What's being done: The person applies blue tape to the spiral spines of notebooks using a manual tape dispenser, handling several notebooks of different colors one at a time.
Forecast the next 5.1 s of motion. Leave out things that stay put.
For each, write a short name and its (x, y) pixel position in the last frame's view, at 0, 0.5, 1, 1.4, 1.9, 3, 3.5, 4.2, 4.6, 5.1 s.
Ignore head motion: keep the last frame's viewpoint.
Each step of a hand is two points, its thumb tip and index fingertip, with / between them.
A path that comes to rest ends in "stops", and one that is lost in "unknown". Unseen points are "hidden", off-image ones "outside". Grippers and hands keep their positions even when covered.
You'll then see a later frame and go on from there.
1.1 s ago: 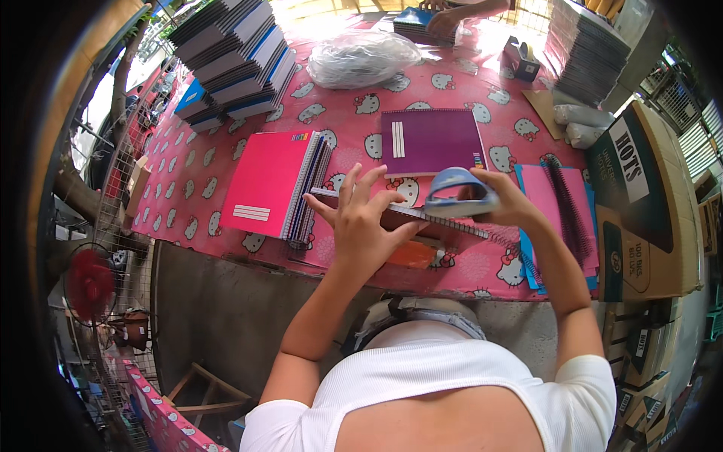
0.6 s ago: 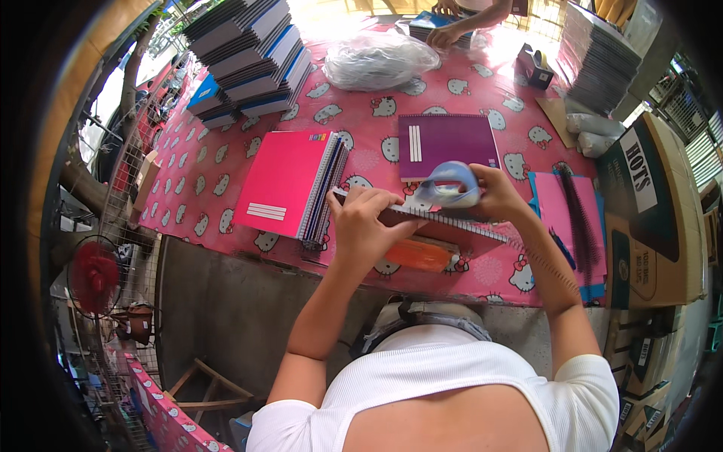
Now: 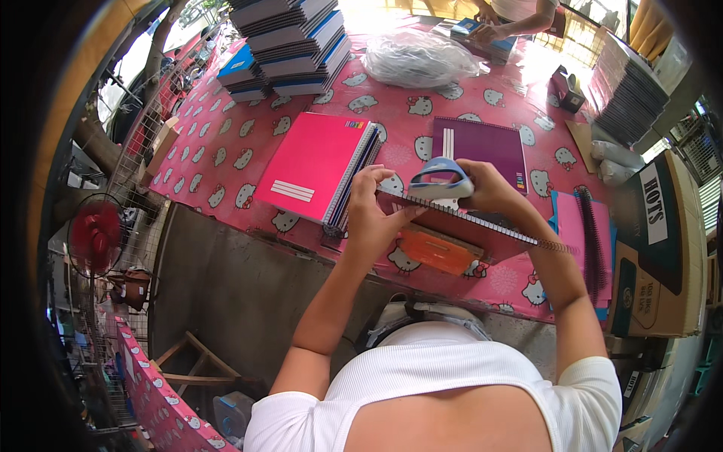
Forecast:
brown spiral notebook: (454, 229) (445, 227) (455, 223) (469, 223) (516, 227) (313, 167) (317, 160) stops
blue slide sandal: (439, 182) (433, 186) hidden hidden hidden (443, 211) stops
blue-handled cutting pliers: (573, 268) (573, 268) (573, 268) (570, 273) (502, 258) (578, 273) stops
purple notebook: (479, 151) (479, 151) (479, 151) (479, 151) (479, 151) (479, 151) (479, 151) (478, 155) (477, 151) (492, 144)
orange notebook: hidden hidden hidden hidden hidden hidden hidden hidden (435, 179) (461, 164)
left hand: (413, 206)/(389, 175) (383, 199)/(377, 177) (386, 182)/(385, 173) (412, 181)/(404, 171) (481, 214)/(479, 206) (365, 126)/(361, 119) (379, 129)/(375, 110) (421, 175)/(418, 168) (421, 173)/(424, 169) (452, 152)/(452, 153)
right hand: (457, 199)/(445, 170) (461, 205)/(453, 179) (556, 280)/(573, 265) (564, 279)/(579, 270) (486, 271)/(508, 240) (514, 206)/(520, 198) (440, 190)/(429, 182) (438, 186)/(432, 180) (437, 178)/(430, 169) (475, 144)/(470, 137)

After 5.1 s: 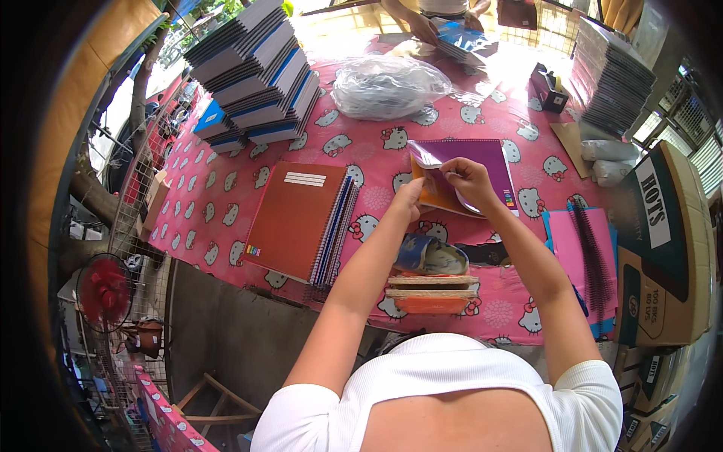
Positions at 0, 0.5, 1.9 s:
purple notebook: (465, 172) (504, 112) (505, 211)
orange notebook: (438, 194) (350, 140) (433, 296)
left hand: (428, 182)/(429, 182) (341, 155)/(332, 144) (487, 303)/(489, 284)
right hand: (448, 173)/(442, 166) (499, 122)/(494, 113) (567, 220)/(575, 214)

